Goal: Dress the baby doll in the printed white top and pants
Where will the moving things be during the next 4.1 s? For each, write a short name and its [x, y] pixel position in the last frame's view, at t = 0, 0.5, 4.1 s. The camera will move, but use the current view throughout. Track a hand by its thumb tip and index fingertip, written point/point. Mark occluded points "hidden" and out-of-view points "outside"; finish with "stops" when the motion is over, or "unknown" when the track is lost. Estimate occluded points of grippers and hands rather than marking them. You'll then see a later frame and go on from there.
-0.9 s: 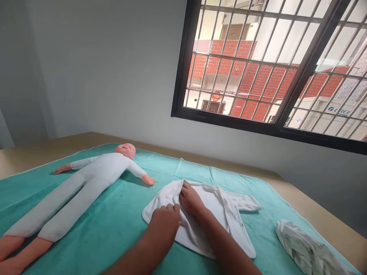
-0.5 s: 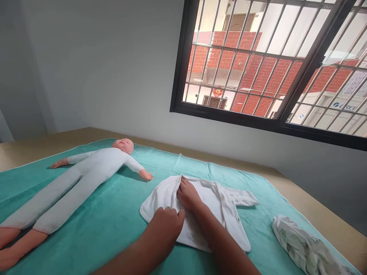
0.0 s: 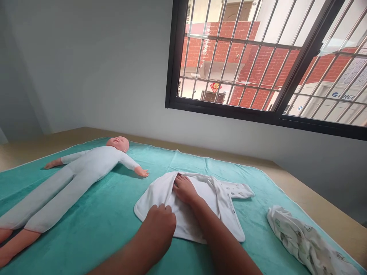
baby doll: [88, 168] [88, 168] [210, 190]
printed white baby top: [195, 205] [196, 205] [209, 198]
left hand: [165, 226]/[169, 229] [187, 234]/[186, 242] [184, 191]/[181, 189]
right hand: [174, 184]/[171, 180] [174, 183]/[173, 181] [215, 172]/[214, 177]

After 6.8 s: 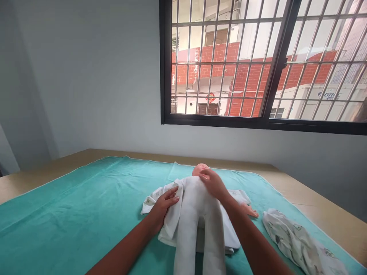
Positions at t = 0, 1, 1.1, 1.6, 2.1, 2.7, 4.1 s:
baby doll: [200, 204] [201, 205] [201, 205] [203, 204] [200, 205] [198, 204] [192, 207]
printed white baby top: [182, 208] [193, 207] [193, 213] [189, 206] [185, 207] [184, 208] [177, 212]
left hand: [180, 197]/[182, 186] [212, 188]/[216, 187] [214, 204]/[218, 201] [157, 201]/[156, 198] [142, 191]/[150, 187] [163, 198]/[166, 189] [176, 202]/[177, 197]

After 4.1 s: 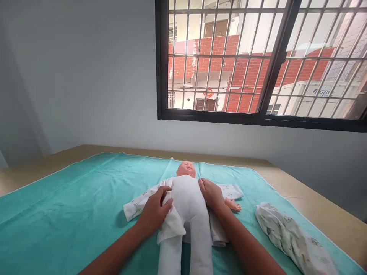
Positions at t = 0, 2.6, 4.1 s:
baby doll: [188, 203] hidden [173, 210]
printed white baby top: [174, 208] [219, 201] [180, 202]
right hand: [201, 181]/[202, 189] [207, 205]/[205, 205] [276, 229]/[272, 219]

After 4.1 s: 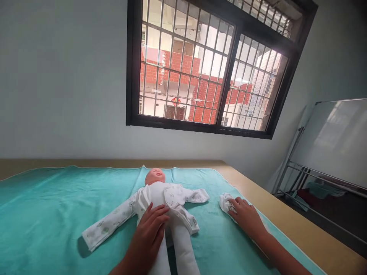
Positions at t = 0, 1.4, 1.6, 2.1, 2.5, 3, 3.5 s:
printed white baby pants: [236, 212] [194, 221] [188, 224] [163, 253] [164, 255] outside hidden
left hand: [163, 225]/[171, 223] [155, 206]/[158, 208] [153, 215]/[149, 197] [112, 213]/[124, 209] [118, 201]/[124, 186] [171, 244]/[170, 256] unknown
right hand: [231, 210]/[228, 204] [208, 187]/[218, 193] [201, 210]/[200, 209] [194, 255]/[188, 231] [209, 258]/[204, 263] [250, 239]/[244, 233] unknown

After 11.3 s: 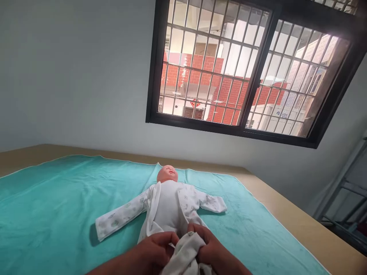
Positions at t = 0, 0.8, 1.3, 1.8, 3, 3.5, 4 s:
printed white baby pants: [186, 257] outside outside outside outside outside outside
left hand: [171, 265]/[178, 250] outside/[196, 260] [196, 273]/[201, 256] [179, 254]/[187, 246] outside/[196, 259] [184, 269]/[190, 246] outside/[198, 257]
right hand: [191, 262]/[197, 244] [189, 258]/[194, 249] [192, 274]/[189, 259] outside [184, 265]/[180, 252] outside/[173, 270] outside/[177, 254]

